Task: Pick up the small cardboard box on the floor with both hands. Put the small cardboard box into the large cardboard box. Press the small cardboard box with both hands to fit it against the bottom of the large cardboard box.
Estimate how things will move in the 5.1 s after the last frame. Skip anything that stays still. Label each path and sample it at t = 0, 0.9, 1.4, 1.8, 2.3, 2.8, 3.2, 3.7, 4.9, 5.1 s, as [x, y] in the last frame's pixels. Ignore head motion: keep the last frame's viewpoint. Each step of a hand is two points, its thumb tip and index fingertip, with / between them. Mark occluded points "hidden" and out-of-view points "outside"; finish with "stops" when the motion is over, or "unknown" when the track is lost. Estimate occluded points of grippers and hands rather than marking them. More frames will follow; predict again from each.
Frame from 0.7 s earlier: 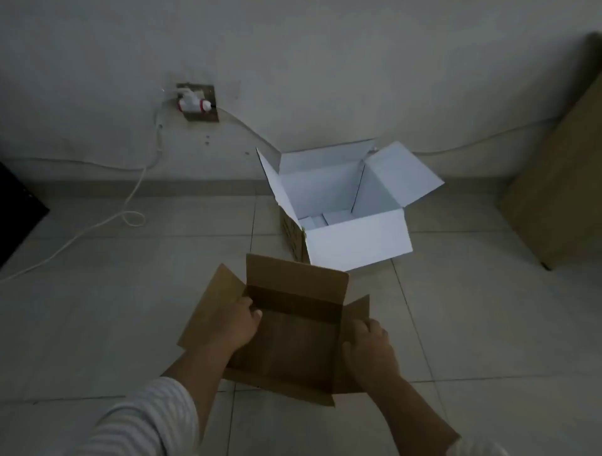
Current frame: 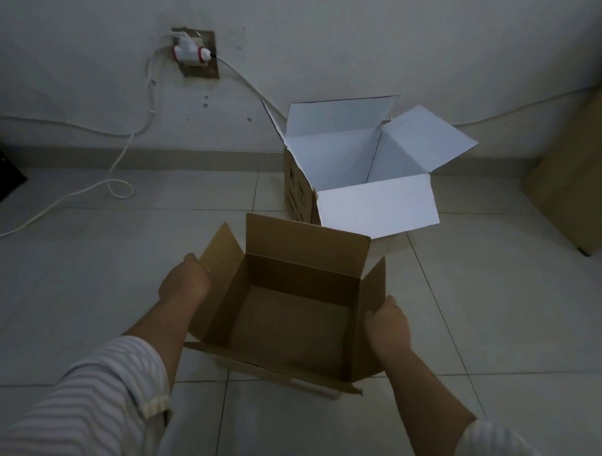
small brown cardboard box: [292, 315] [395, 241] outside [434, 6] [392, 57] [375, 106] [362, 146] [361, 162] [384, 157] [390, 156]
large white-lined cardboard box: [353, 179] [353, 179] [353, 179] [353, 179] [353, 179] [353, 179] [353, 179] [353, 179] [378, 170] [385, 170]
left hand: [204, 267]/[191, 260] [244, 195]/[238, 210] outside outside/[301, 17] [319, 44]/[314, 63] [319, 100]/[317, 114] [314, 154]/[311, 161] [326, 172]/[317, 163] [378, 181]/[364, 188] [386, 180]/[372, 187]
right hand: [372, 312]/[380, 305] [558, 206]/[549, 209] outside outside [455, 37]/[453, 45] [427, 88]/[426, 94] [407, 137]/[407, 136] [403, 166]/[400, 152] [413, 167]/[410, 183] [416, 172]/[419, 185]

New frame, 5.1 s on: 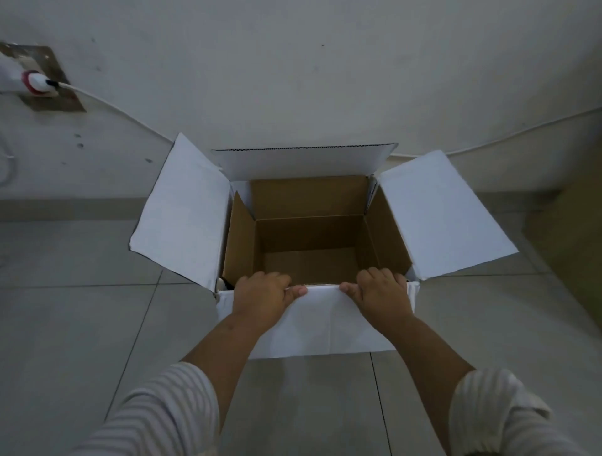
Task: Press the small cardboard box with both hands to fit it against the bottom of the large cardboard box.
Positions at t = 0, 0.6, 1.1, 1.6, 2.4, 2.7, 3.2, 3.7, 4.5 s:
small brown cardboard box: [312, 241] [323, 239] [394, 246] [472, 237] [508, 214] [498, 213] [508, 211] [536, 216] [561, 210]
large white-lined cardboard box: [315, 251] [334, 249] [440, 266] [538, 254] [591, 211] [569, 209] [585, 211] outside outside
left hand: [302, 285]/[287, 289] [308, 280]/[293, 288] [381, 283]/[361, 291] [462, 270]/[438, 275] [498, 254]/[476, 258] [499, 252]/[477, 256] [509, 252]/[483, 254] [528, 251]/[501, 257] [555, 245]/[516, 244]
right hand: [344, 281]/[359, 286] [352, 278]/[364, 286] [424, 280]/[428, 282] [509, 270]/[508, 275] [552, 248]/[543, 257] [545, 248]/[547, 257] [553, 247]/[552, 256] [575, 245]/[574, 254] [591, 242]/[582, 245]

